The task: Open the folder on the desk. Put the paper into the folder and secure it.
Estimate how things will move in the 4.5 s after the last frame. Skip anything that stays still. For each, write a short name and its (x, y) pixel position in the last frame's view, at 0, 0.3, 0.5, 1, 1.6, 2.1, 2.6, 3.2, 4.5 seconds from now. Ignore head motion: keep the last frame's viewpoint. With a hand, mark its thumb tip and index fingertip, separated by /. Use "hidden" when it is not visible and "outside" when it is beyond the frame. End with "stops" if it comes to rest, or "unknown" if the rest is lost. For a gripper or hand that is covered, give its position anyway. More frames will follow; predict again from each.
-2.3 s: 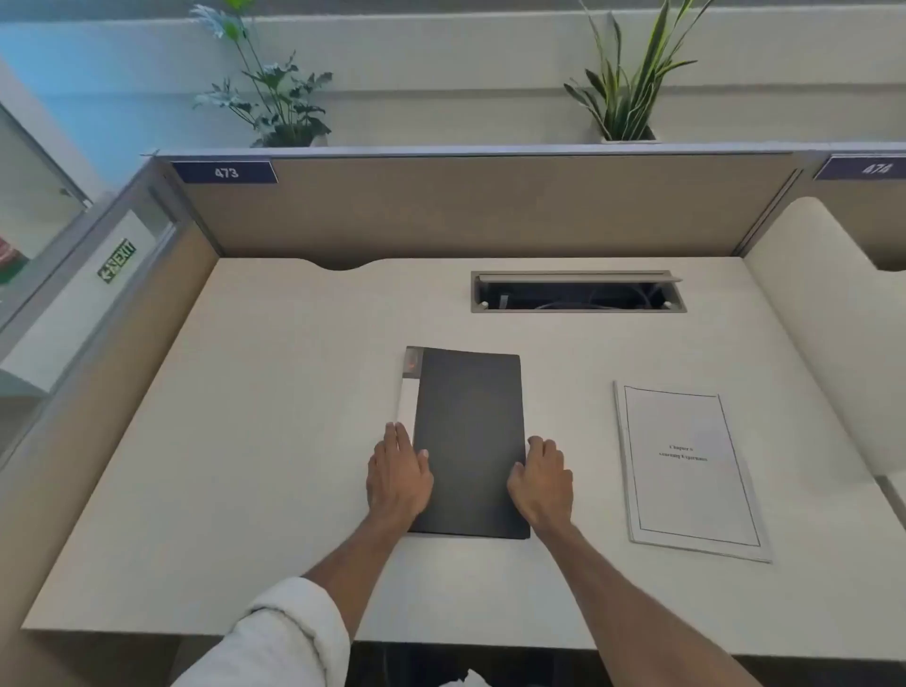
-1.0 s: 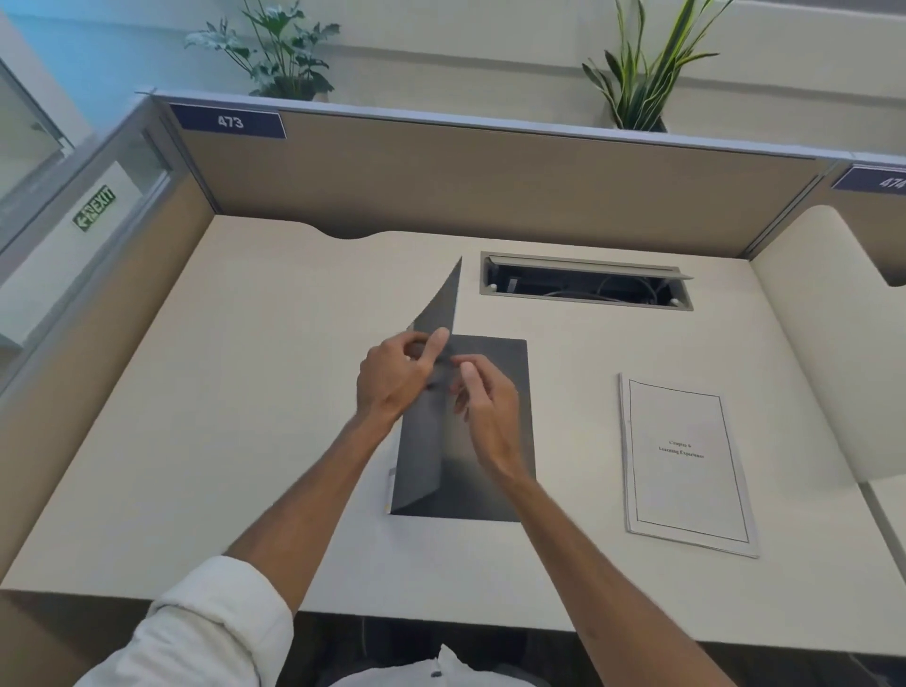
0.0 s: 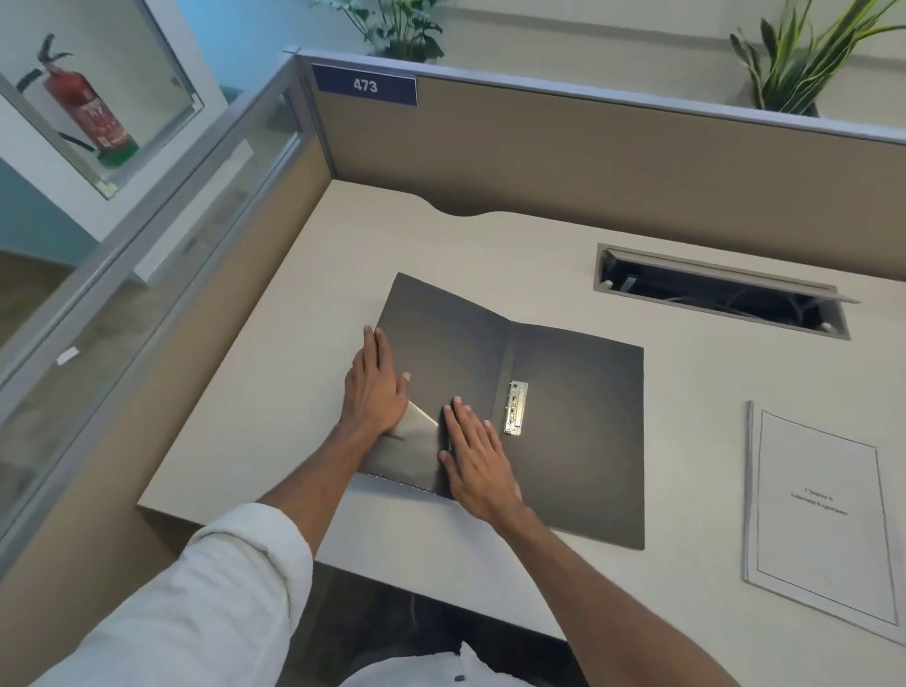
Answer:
left hand: (404, 375)/(375, 334) (408, 384)/(387, 350) (426, 384)/(409, 350) (510, 419)/(508, 368) (512, 428)/(508, 370) (526, 410)/(520, 378) (526, 373)/(524, 370) (496, 376)/(517, 358) (775, 492)/(764, 455)
right hand: (446, 449)/(452, 408) (446, 451)/(452, 412) (450, 448)/(454, 410) (558, 435)/(577, 397) (554, 435)/(573, 399) (555, 436)/(572, 399) (556, 435)/(573, 398) (556, 436)/(574, 399) (851, 548)/(890, 513)

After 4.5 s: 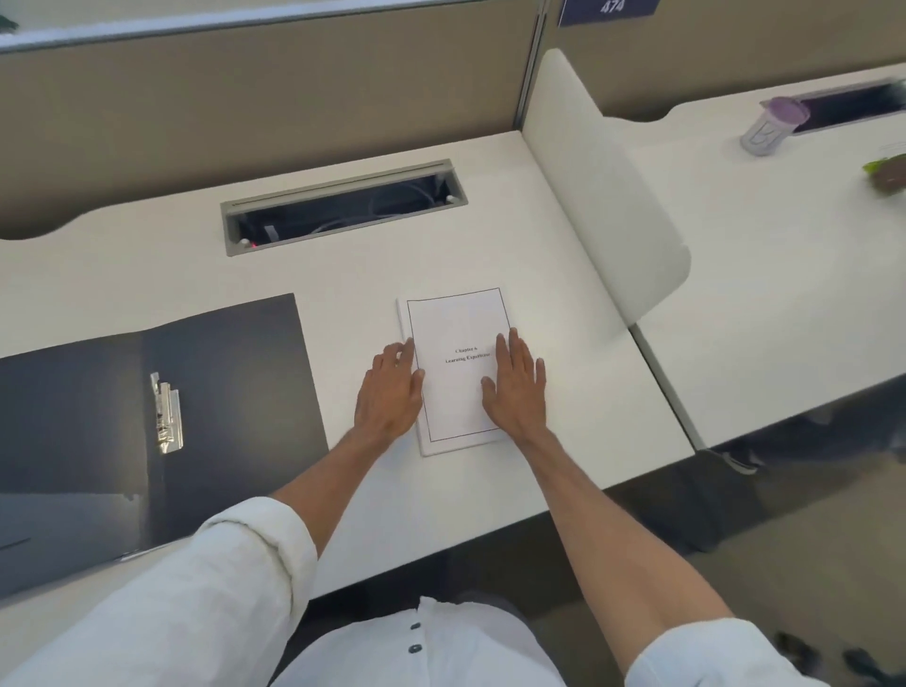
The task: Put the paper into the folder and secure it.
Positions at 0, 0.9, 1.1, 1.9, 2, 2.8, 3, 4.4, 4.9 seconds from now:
stack of white printed paper: (460, 370) (464, 368) (463, 368) (304, 382) (283, 387) (228, 407) stops
left hand: (416, 372)/(407, 343) (420, 387)/(403, 352) (415, 381)/(400, 351) (238, 413)/(225, 388) (213, 426)/(203, 401) (138, 469)/(163, 458) (143, 468)/(164, 460) (142, 471)/(161, 472) (160, 474)/(151, 459)
right hand: (491, 381)/(507, 339) (515, 367)/(520, 351) (514, 370)/(514, 366) (353, 379)/(344, 372) (331, 385)/(324, 378) (279, 399)/(277, 394) (274, 388)/(294, 388) (300, 392)/(304, 374) (302, 383)/(305, 375)

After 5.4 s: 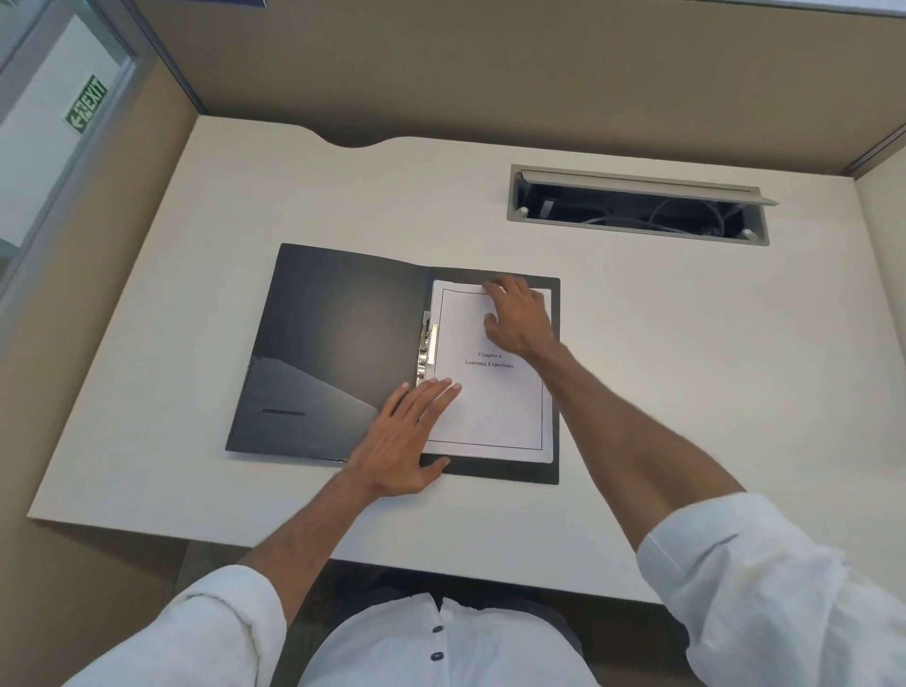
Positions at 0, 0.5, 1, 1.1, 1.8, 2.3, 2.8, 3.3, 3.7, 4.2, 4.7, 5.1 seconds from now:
left hand: (448, 459)/(453, 385) (449, 453)/(441, 380) (453, 442)/(435, 375) (439, 419)/(414, 372) (416, 410)/(417, 408) (421, 413)/(421, 411) (420, 413)/(421, 407) (419, 411)/(421, 410) (403, 391)/(405, 388) (408, 350)/(405, 326) (412, 335)/(422, 305) (418, 331)/(426, 306)
right hand: (496, 318)/(489, 291) (472, 298)/(480, 287) (487, 298)/(494, 278) (514, 305)/(521, 289) (552, 385)/(551, 376) (553, 386)/(552, 372) (550, 383)/(550, 369) (549, 383)/(549, 371) (548, 376)/(554, 364) (483, 389)/(486, 349) stops

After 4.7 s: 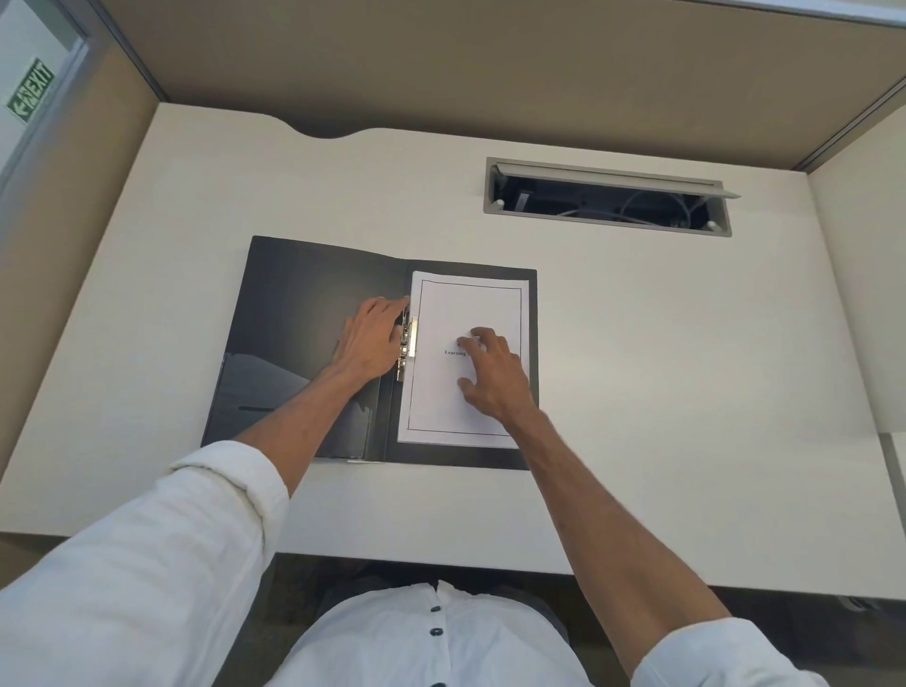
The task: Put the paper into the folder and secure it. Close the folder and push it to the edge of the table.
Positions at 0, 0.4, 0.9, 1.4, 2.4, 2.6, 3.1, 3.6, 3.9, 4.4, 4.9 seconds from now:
black clip folder: (392, 353) (392, 353) (392, 353) (392, 353) (392, 353) (392, 353) (392, 353) (384, 354) (388, 360) (478, 368) (481, 366)
left hand: (391, 327)/(400, 297) (397, 324)/(405, 298) (399, 314)/(403, 311) (395, 356)/(403, 351) (398, 369)/(380, 324) (377, 367)/(369, 327) (258, 363)/(237, 333) (218, 343)/(216, 313) (234, 307)/(253, 285) (463, 361)/(469, 322) (479, 394)/(482, 354)
right hand: (460, 383)/(464, 345) (462, 383)/(464, 345) (460, 384)/(463, 345) (461, 385)/(464, 346) (463, 384)/(464, 345) (460, 382)/(461, 344) (358, 387)/(348, 349) (338, 392)/(337, 349) (329, 381)/(340, 330) (509, 321)/(495, 330) (550, 378)/(552, 359)

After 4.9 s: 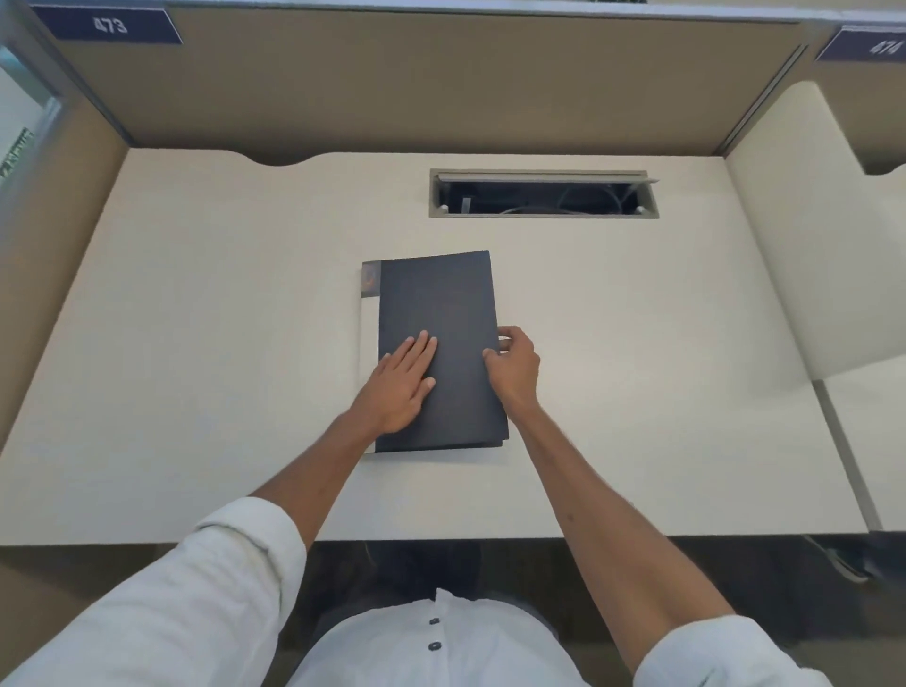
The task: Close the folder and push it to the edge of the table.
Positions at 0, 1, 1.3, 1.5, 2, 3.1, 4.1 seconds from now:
black clip folder: (436, 354) (428, 355) (427, 353) (416, 340) (370, 285) (378, 232) (370, 224)
left hand: (429, 375)/(430, 339) (386, 358)/(360, 348) (387, 363)/(364, 339) (373, 351)/(351, 327) (307, 287)/(302, 268) (322, 232)/(317, 221) (329, 229)/(321, 203)
right hand: (492, 354)/(494, 337) (467, 388)/(476, 351) (470, 381)/(476, 347) (476, 359)/(500, 331) (431, 293)/(424, 284) (419, 226)/(426, 220) (374, 239)/(383, 214)

